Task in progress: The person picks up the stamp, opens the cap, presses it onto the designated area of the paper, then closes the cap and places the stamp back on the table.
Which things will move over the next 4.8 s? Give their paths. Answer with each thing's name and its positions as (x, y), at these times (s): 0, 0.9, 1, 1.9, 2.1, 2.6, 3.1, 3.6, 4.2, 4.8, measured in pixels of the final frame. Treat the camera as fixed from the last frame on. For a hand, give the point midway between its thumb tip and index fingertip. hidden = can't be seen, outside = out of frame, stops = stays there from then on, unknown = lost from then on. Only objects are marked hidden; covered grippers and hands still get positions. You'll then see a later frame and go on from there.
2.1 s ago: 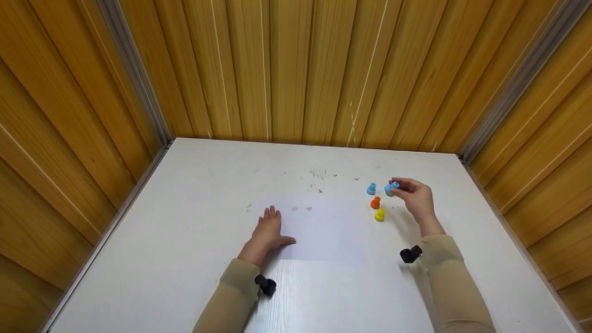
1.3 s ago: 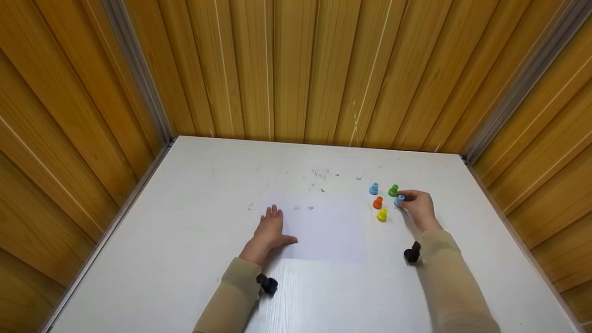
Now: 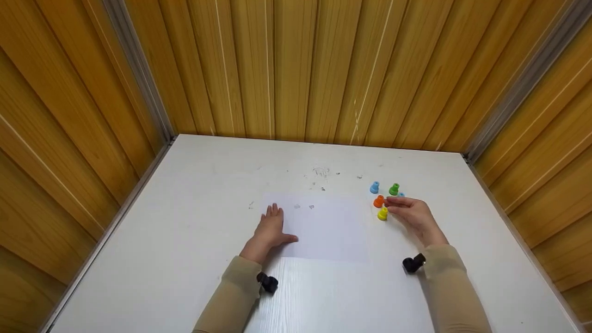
yellow stamp: (383, 213) (383, 212) (383, 213) (381, 210) (379, 209) (369, 207) (348, 209) (329, 209) (320, 210) (320, 211)
yellow stamp cap: (382, 217) (381, 217) (381, 217) (379, 216) (376, 215) (366, 211) (345, 214) (324, 213) (315, 214) (314, 215)
right hand: (392, 206) (387, 214) (387, 214) (385, 212) (383, 210) (372, 206) (353, 208) (335, 209) (326, 211) (327, 211)

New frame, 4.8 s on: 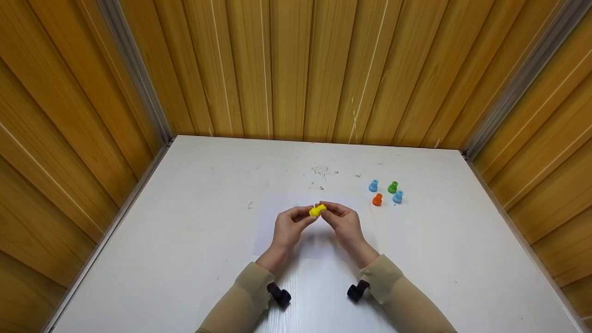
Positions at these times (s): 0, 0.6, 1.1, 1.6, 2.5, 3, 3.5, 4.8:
yellow stamp: (319, 210) (319, 210) (327, 200) (330, 194) (324, 201) stops
yellow stamp cap: (313, 214) (313, 213) (297, 204) (279, 198) stops
left hand: (321, 215) (321, 215) (305, 207) (287, 202) stops
right hand: (325, 210) (325, 210) (333, 200) (335, 194) (327, 204) stops

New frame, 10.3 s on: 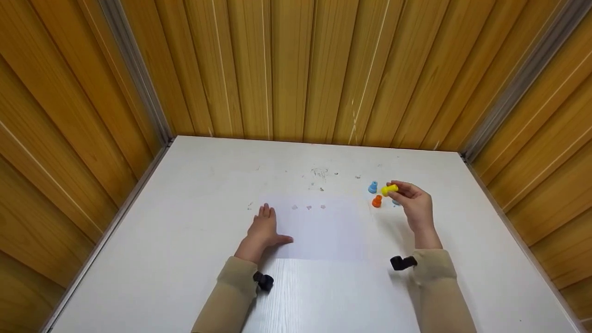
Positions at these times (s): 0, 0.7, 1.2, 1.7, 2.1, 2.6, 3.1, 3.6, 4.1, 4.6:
yellow stamp: (390, 189) (408, 205) (405, 209) stops
yellow stamp cap: (385, 191) (404, 208) (403, 213) stops
right hand: (395, 189) (412, 206) (409, 210) (410, 212) (412, 196) (386, 196) (381, 200) (380, 201) (378, 200) (371, 200)

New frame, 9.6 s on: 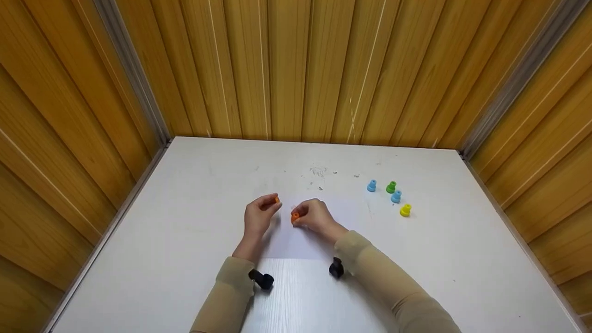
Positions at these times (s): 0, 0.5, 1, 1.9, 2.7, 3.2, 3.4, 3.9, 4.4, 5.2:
orange stamp: (295, 217) (295, 217) (295, 217) (296, 206) (314, 203) stops
orange stamp cap: (277, 199) (276, 199) (276, 199) (278, 198) (299, 205) (302, 208) (304, 209) stops
left hand: (284, 203) (283, 202) (283, 202) (285, 201) (306, 209) (310, 212) (310, 213) (311, 213) (312, 213) (288, 225)
right hand: (297, 223) (298, 223) (298, 224) (298, 210) (317, 205) stops

